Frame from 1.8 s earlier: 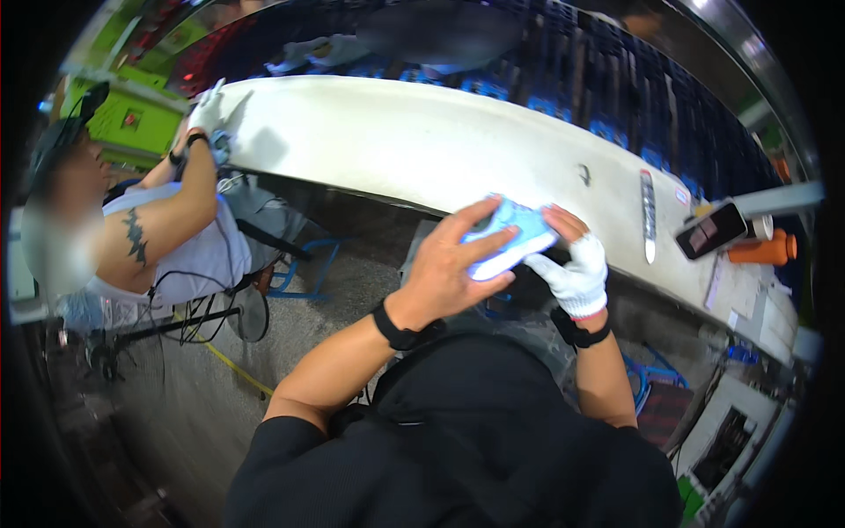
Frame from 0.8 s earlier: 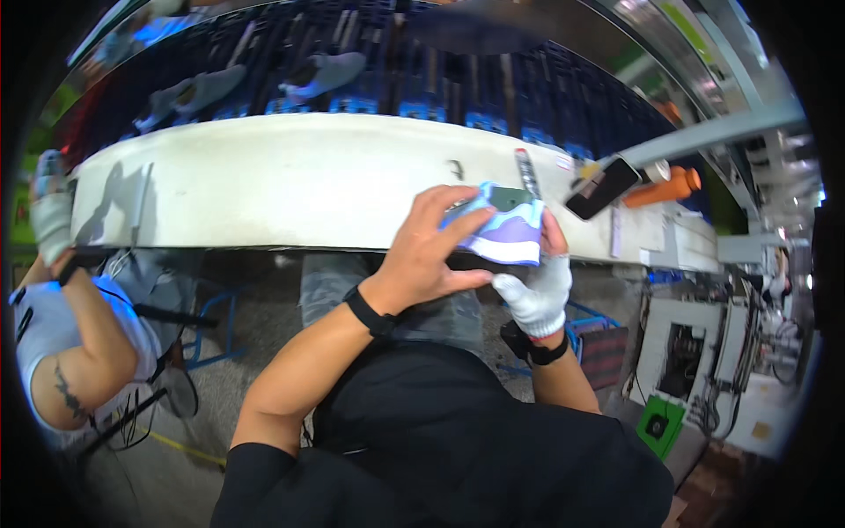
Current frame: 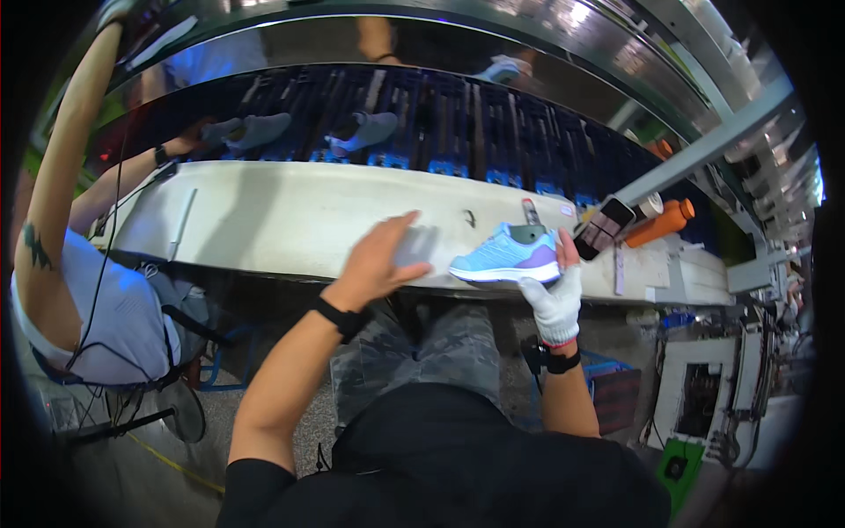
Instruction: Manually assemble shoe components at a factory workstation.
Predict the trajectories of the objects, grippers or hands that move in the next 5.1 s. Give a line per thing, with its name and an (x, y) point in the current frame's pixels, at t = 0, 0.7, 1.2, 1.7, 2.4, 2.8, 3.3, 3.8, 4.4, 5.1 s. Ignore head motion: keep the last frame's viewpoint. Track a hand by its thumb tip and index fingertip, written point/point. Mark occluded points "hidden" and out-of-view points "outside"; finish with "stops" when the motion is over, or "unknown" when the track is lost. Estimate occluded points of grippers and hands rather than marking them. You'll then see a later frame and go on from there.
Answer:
light blue and purple sneaker: (507, 256) (504, 264) (477, 241) hidden outside stops
white and purple shoe sole: hidden hidden outside outside outside outside (575, 14) (537, 17) (563, 26) (546, 22)
left hand: (425, 268)/(414, 212) (384, 247)/(375, 230) (370, 249)/(365, 246) (366, 244)/(363, 239) (373, 249)/(365, 247) (361, 250)/(355, 246) (361, 259)/(358, 256) (622, 496)/(620, 485) (625, 452)/(621, 448) (446, 442)/(405, 441)
right hand: (518, 281)/(558, 232) (501, 290)/(519, 256) (469, 269)/(521, 208) unknown

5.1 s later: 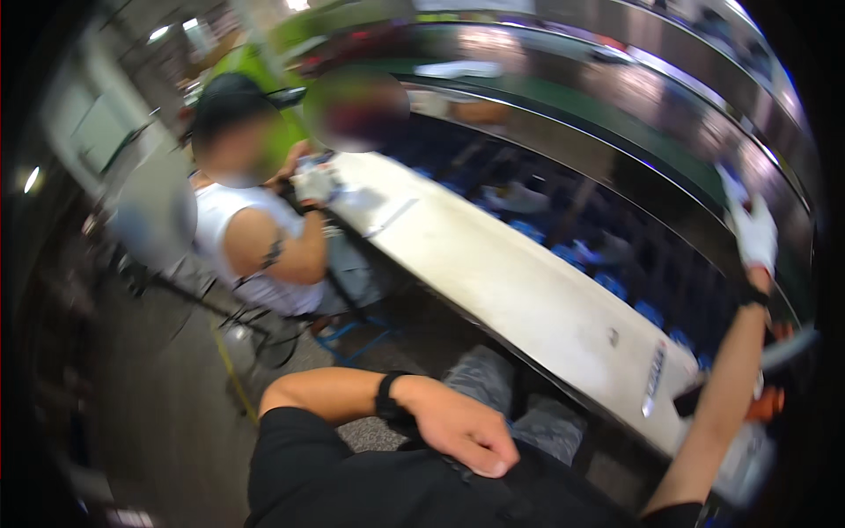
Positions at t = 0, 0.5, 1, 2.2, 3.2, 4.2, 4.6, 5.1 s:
light blue shoe upper on a last: (601, 248) (601, 248) (601, 248) (601, 248) (601, 248) (533, 321) (593, 329) (589, 359)
white and purple shoe sole: (733, 187) (744, 187) (745, 180) (751, 176) (754, 193) (754, 186) (733, 250) (639, 390)
left hand: (504, 476)/(476, 462) (458, 438)/(442, 441) outside (679, 520)/(665, 513) (625, 347)/(630, 334) (526, 324)/(538, 311) (586, 340)/(610, 316) (585, 367)/(604, 350)
right hand: (740, 202)/(749, 208) (732, 197)/(745, 201) (733, 196)/(746, 199) (739, 195)/(743, 200) (740, 197)/(751, 202) (743, 193)/(747, 194) (728, 285)/(739, 274) (659, 391)/(666, 385)

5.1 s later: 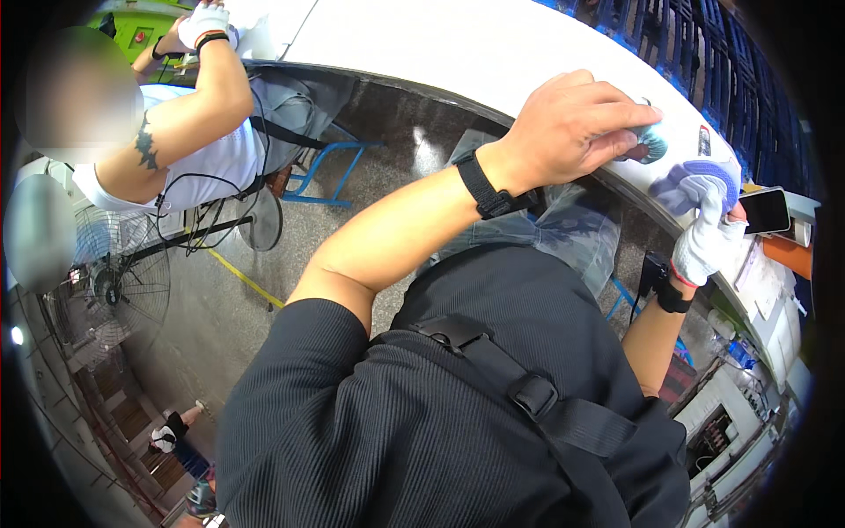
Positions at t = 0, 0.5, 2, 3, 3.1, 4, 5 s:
light blue shoe upper on a last: (643, 137) (659, 150) (630, 128) (623, 146) (661, 170) (648, 166) (586, 85)
white and purple shoe sole: (695, 187) (618, 188) (580, 156) (575, 180) (630, 199) (623, 194) (609, 104)
left hand: (628, 147)/(655, 124) (620, 185)/(610, 165) (593, 159)/(623, 104) (581, 184)/(621, 151) (614, 198)/(639, 161) (585, 175)/(590, 143) (589, 119)/(578, 63)
right hand: (710, 191)/(714, 185) (625, 196)/(649, 194) (584, 173)/(614, 168) (595, 182)/(639, 162) (609, 216)/(676, 177) (626, 209)/(660, 189) (664, 89)/(651, 66)

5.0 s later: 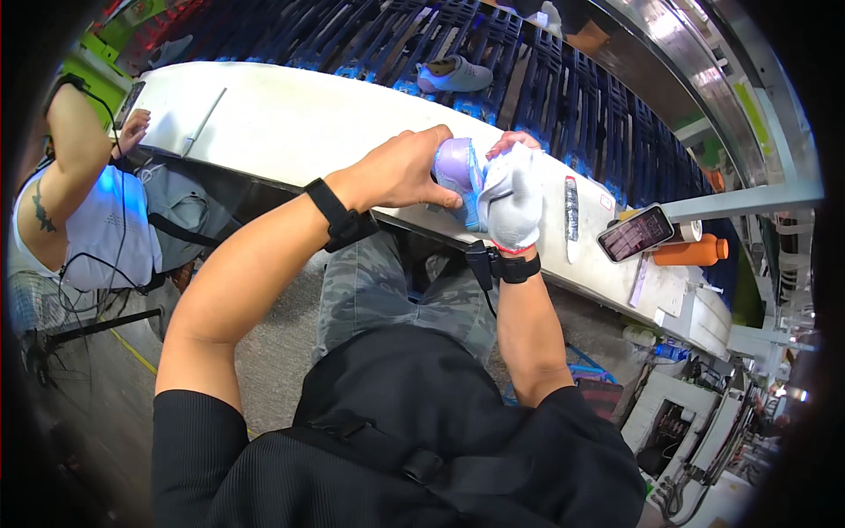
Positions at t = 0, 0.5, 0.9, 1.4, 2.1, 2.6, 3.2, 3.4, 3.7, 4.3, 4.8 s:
light blue shoe upper on a last: (454, 172) (527, 208) (535, 228) (421, 216) (447, 221) (567, 207) hidden hidden hidden hidden hidden
white and purple shoe sole: (478, 182) (548, 208) (551, 232) (424, 245) (445, 252) (561, 234) hidden hidden hidden hidden hidden
light blue shoe upper on a last: (454, 75) (454, 75) (454, 75) (454, 75) (454, 75) (454, 75) (454, 75) (482, 90) (479, 98) (411, 98) (429, 88)
left hand: (456, 203)/(446, 153) (501, 218)/(524, 171) (502, 226)/(524, 184) (431, 270)/(438, 200) (447, 255)/(435, 190) (417, 165)/(400, 170) (417, 172)/(404, 174) (419, 176)/(406, 177) (419, 178)/(407, 177) (422, 160)/(362, 87) (428, 130)/(435, 99)
right hand: (522, 162)/(511, 143) (566, 183)/(545, 155) (553, 189)/(540, 159) (448, 247)/(470, 206) (452, 270)/(491, 215) (572, 237)/(646, 199) (630, 12)/(639, 13) (487, 101)/(477, 83) (479, 96)/(474, 87) (451, 22)/outside outside

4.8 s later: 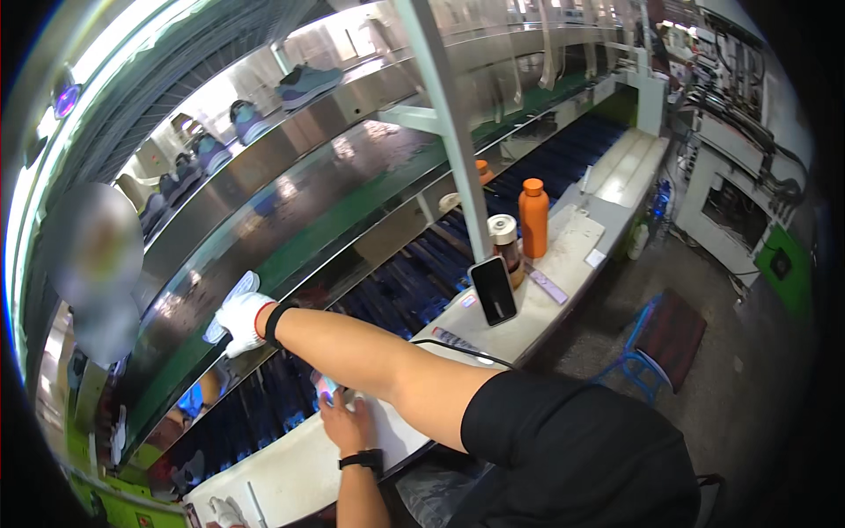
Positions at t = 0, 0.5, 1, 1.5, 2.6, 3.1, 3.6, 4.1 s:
light blue shoe upper on a last: (326, 388) (329, 371) (334, 393) (404, 406) (425, 412) (425, 418) (415, 430) (413, 440)
white and purple shoe sole: (231, 306) (239, 296) (239, 299) (245, 305) (436, 427) (433, 431) (421, 445) (422, 454)
left hand: (356, 403)/(336, 388) (340, 376)/(317, 376) (324, 413)/(324, 397) (416, 417)/(410, 398) (438, 436)/(420, 439) (437, 439)/(419, 447) (434, 451)/(395, 430) (435, 459)/(413, 438)
right hand: (231, 358)/(227, 324) (246, 306)/(242, 284) (246, 319)/(245, 300) (256, 321)/(257, 301) (449, 432)/(452, 413) (448, 437)/(453, 417) (437, 449)/(443, 430) (437, 459)/(435, 439)

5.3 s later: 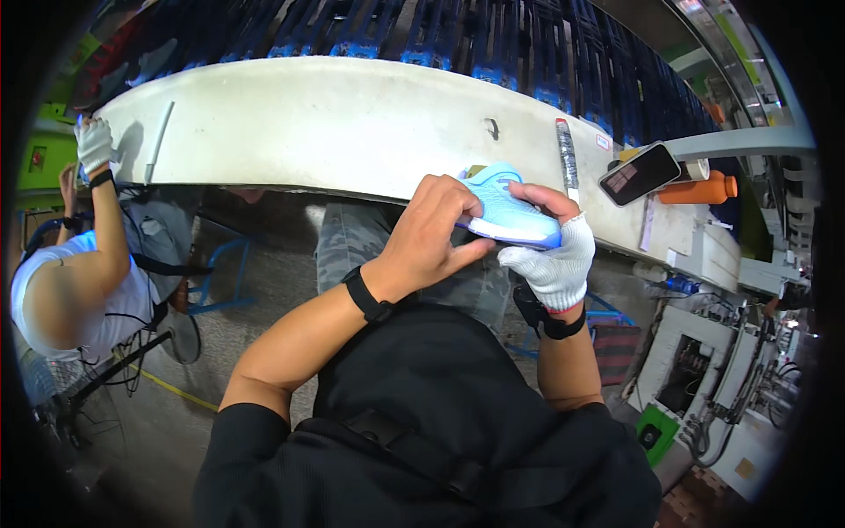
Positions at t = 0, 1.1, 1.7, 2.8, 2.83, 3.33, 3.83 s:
light blue shoe upper on a last: (504, 203) (478, 217) (476, 226) (442, 145) (435, 145) (406, 120) (501, 154)
white and purple shoe sole: (508, 236) (488, 273) (477, 261) (481, 148) (476, 146) (436, 126) (522, 150)
left hand: (483, 244)/(477, 210) (465, 279)/(458, 251) (413, 219)/(431, 191) (438, 187)/(444, 123) (432, 185)/(435, 122) (411, 155)/(392, 101) (484, 178)/(482, 122)
right hand: (492, 266)/(528, 189) (460, 298)/(478, 254) (569, 250)/(569, 214) (447, 163)/(461, 101) (446, 151)/(455, 102) (441, 79)/(429, 70) (532, 114)/(509, 72)

